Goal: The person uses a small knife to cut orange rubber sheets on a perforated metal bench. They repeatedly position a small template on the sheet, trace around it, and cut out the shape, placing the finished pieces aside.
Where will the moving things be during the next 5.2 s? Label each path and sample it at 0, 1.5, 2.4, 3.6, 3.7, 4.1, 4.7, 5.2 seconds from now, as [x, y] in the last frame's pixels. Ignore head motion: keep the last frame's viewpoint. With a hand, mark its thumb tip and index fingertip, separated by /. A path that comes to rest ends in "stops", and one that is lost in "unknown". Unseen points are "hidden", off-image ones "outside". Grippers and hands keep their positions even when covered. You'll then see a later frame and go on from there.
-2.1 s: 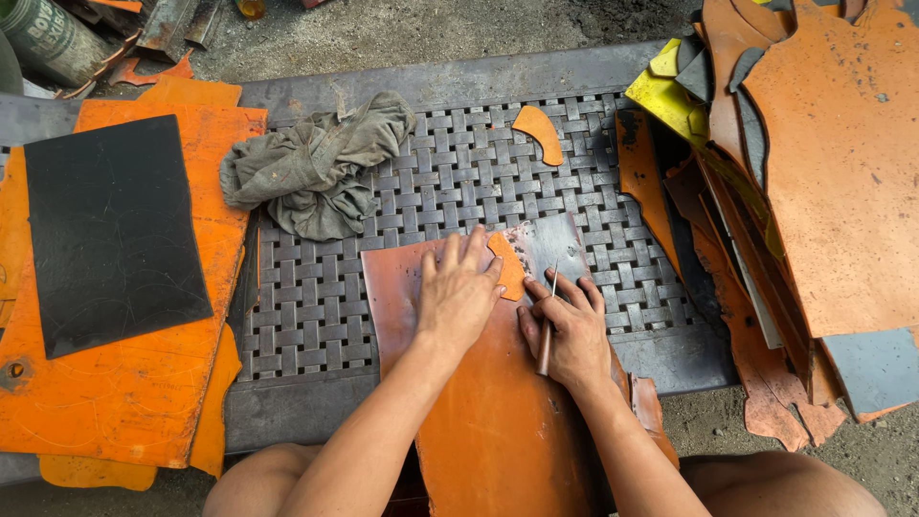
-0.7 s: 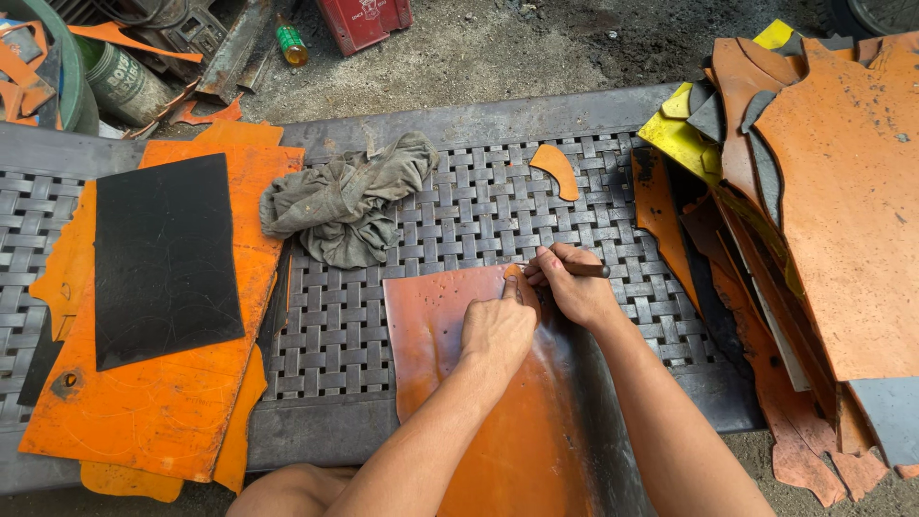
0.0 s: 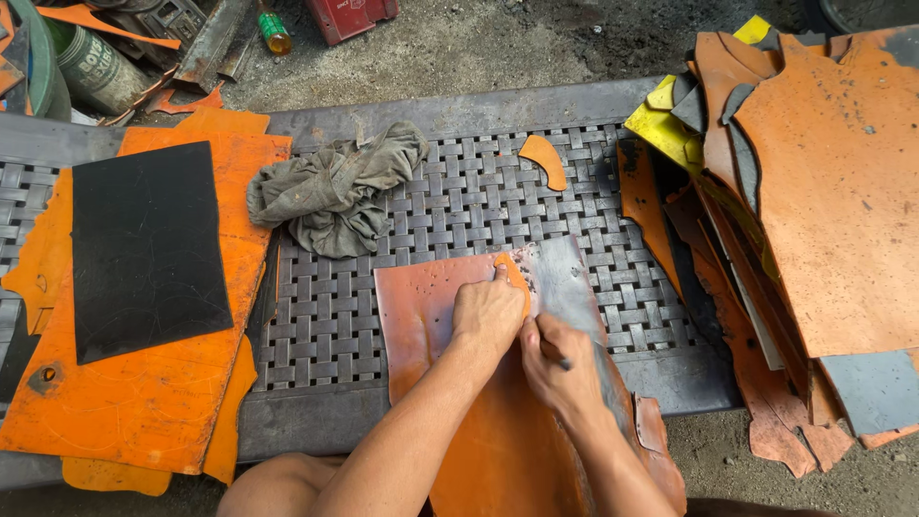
small curved orange template: [515, 277] hidden [505, 297] [505, 287] [504, 285] [502, 273] [480, 352] [490, 347]
wooden-handled scribing knife: [554, 353] [672, 306] [491, 241] [483, 208] [485, 199] [650, 240] [587, 391] [649, 412]
left hand: [507, 313]/[500, 309] [521, 284]/[525, 286] [547, 306]/[542, 305] [550, 309]/[538, 308] [555, 309]/[539, 308] [537, 309]/[533, 308] [465, 391]/[449, 351] [482, 372]/[466, 333]
right hand: [531, 324]/[542, 343] [623, 248]/[614, 276] [469, 270]/[487, 281] [466, 227]/[484, 241] [467, 219]/[484, 233] [590, 216]/[585, 230] [573, 373]/[580, 358] [641, 371]/[643, 351]

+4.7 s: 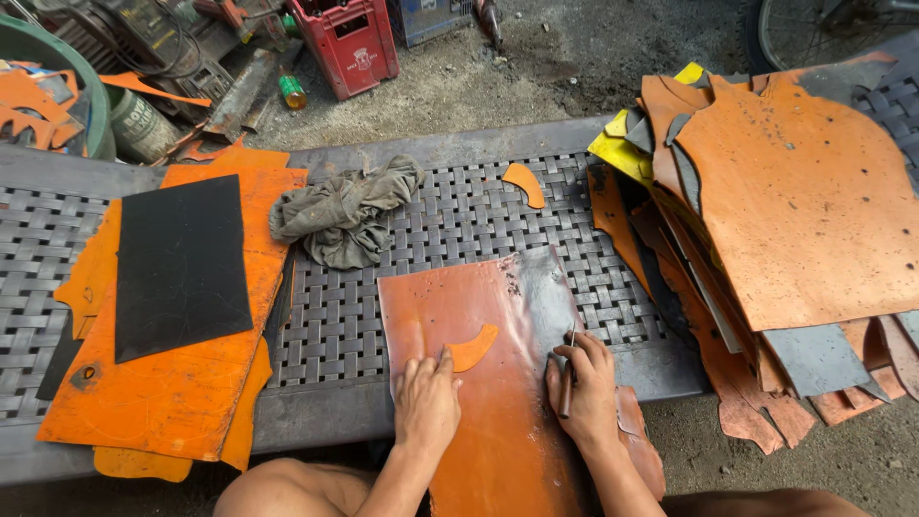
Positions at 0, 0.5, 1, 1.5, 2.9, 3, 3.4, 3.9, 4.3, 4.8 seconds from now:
small curved orange template: [472, 349] [481, 343] [470, 351] [488, 378] [533, 279] stops
wooden-handled scribing knife: [567, 379] [620, 393] [656, 452] [675, 445] [551, 328] stops
left hand: [459, 384]/[445, 349] [474, 365]/[459, 331] [469, 375]/[451, 348] [471, 375]/[482, 363] [526, 308]/[526, 279] [527, 307]/[524, 275] [528, 307]/[524, 275] [509, 304]/[523, 275] stops
right hand: [555, 364]/[560, 350] [611, 356]/[613, 339] [638, 433]/[665, 436] [658, 424]/[689, 427] [536, 316]/[544, 290] [536, 315]/[544, 291] [535, 315]/[543, 292] [535, 316]/[542, 292] stops

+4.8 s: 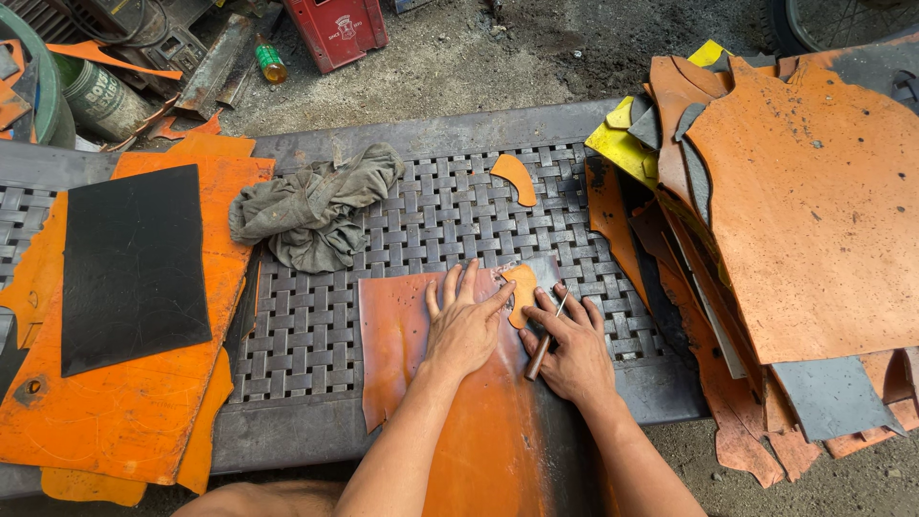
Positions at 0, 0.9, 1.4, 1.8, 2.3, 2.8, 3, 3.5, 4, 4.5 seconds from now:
small curved orange template: [524, 293] [522, 292] [522, 292] [522, 288] [526, 287] [529, 288] [531, 288] [528, 285] [522, 322] [524, 330]
wooden-handled scribing knife: [541, 349] [541, 348] [540, 345] [538, 346] [639, 272] [584, 227] [585, 228] [575, 308] [554, 391] [518, 387]
left hand: [494, 314]/[513, 286] [496, 315]/[513, 286] [501, 316]/[513, 287] [508, 315]/[510, 287] [508, 304]/[517, 293] [505, 302]/[523, 284] [506, 303]/[523, 284] [514, 301]/[518, 295] [517, 297]/[517, 301] [530, 295]/[530, 299]
right hand: [519, 336]/[527, 310] [519, 334]/[527, 309] [518, 332]/[526, 309] [520, 333]/[526, 308] [616, 242]/[580, 261] [559, 218]/[549, 246] [559, 218]/[548, 246] [552, 282]/[550, 299] [538, 360]/[531, 349] [507, 357]/[511, 341]

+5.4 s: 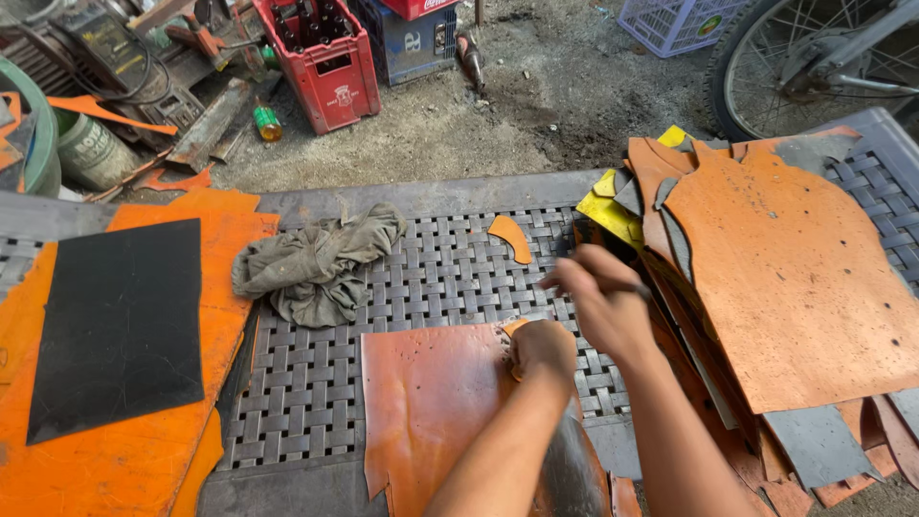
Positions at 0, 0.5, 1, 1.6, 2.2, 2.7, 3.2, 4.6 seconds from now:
small curved orange template: [514, 337] [517, 360] [520, 355] [519, 348] [517, 350] [518, 347] [516, 338] [526, 390]
wooden-handled scribing knife: [617, 287] [516, 298] [502, 293] [533, 273] [539, 272] [536, 270] [681, 327] [618, 449]
left hand: [550, 361]/[548, 360] [546, 371]/[542, 370] [551, 370]/[543, 365] [543, 362]/[529, 344] [541, 368]/[528, 336] [542, 364]/[530, 340] [530, 374]/[528, 380] [445, 472]/[432, 456]
right hand: [563, 267]/[558, 284] [494, 320]/[508, 332] [490, 317]/[506, 320] [507, 274]/[515, 291] [513, 273]/[519, 292] [508, 276]/[517, 294] [650, 306]/[639, 309] [600, 414]/[603, 413]

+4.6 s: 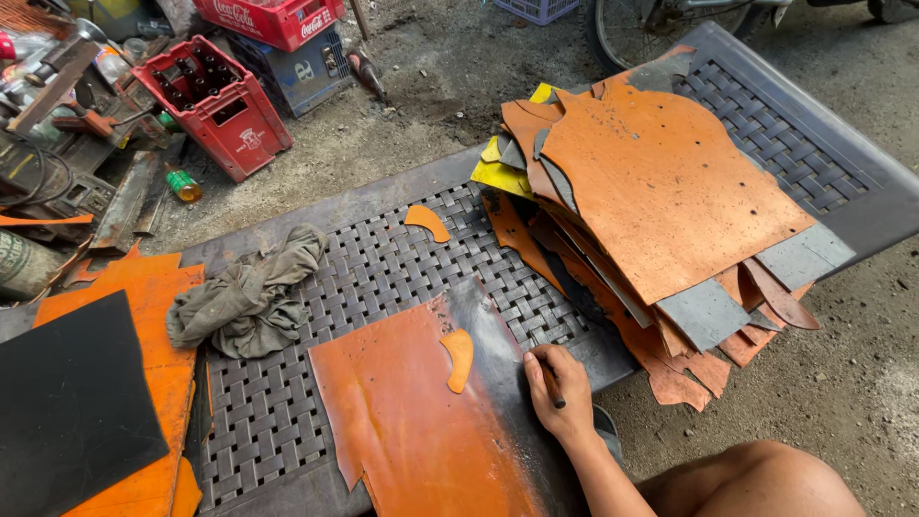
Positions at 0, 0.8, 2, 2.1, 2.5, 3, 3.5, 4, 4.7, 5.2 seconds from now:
small curved orange template: [459, 359] [483, 353] [490, 302] [488, 301] [487, 306] stops
wooden-handled scribing knife: [551, 383] [551, 387] [540, 340] [533, 348] [528, 348] stops
left hand: [392, 450]/[381, 442] [468, 376]/[455, 363] [491, 329]/[472, 304] [496, 326]/[473, 300] [486, 329]/[478, 303] [487, 331]/[480, 301] [473, 322]/[479, 304] [474, 322]/[479, 305] [461, 327]/[482, 308] [464, 327]/[482, 308]
right hand: [527, 358]/[533, 357] [529, 363]/[534, 359] [517, 333]/[523, 314] [510, 335]/[512, 319] [500, 341]/[506, 323] stops

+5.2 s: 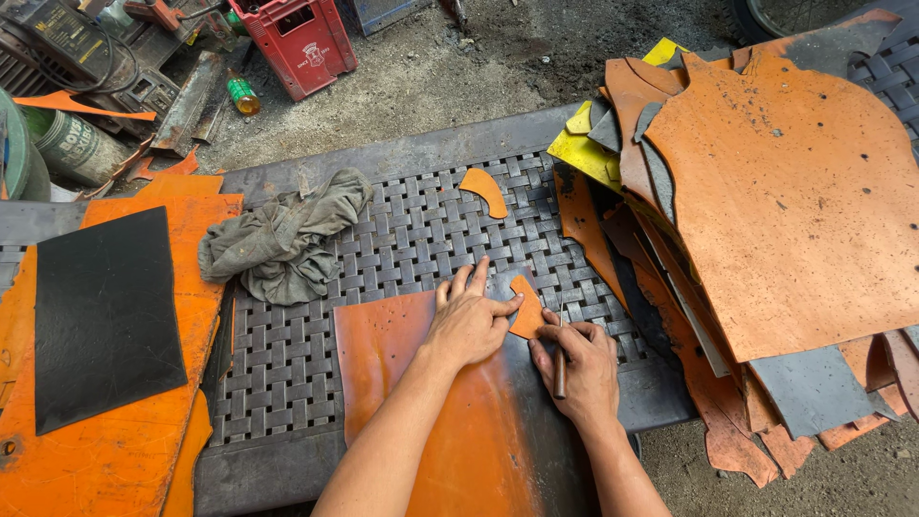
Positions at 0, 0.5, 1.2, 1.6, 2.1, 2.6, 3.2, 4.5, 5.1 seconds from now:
wooden-handled scribing knife: [559, 365] [558, 365] [561, 364] [559, 362] [561, 362] [574, 339] stops
left hand: [499, 320]/[523, 302] [520, 327]/[522, 302] [521, 328]/[521, 302] [521, 325]/[521, 294] [517, 322]/[513, 317] [523, 309]/[518, 292] [523, 322]/[523, 295] [524, 326]/[518, 307] [511, 322]/[522, 298]
right hand: [531, 345]/[541, 332] [530, 345]/[540, 330] [531, 344]/[540, 330] [530, 344]/[541, 329] [534, 345]/[543, 331] [538, 333]/[550, 301] [535, 340]/[548, 305] stops

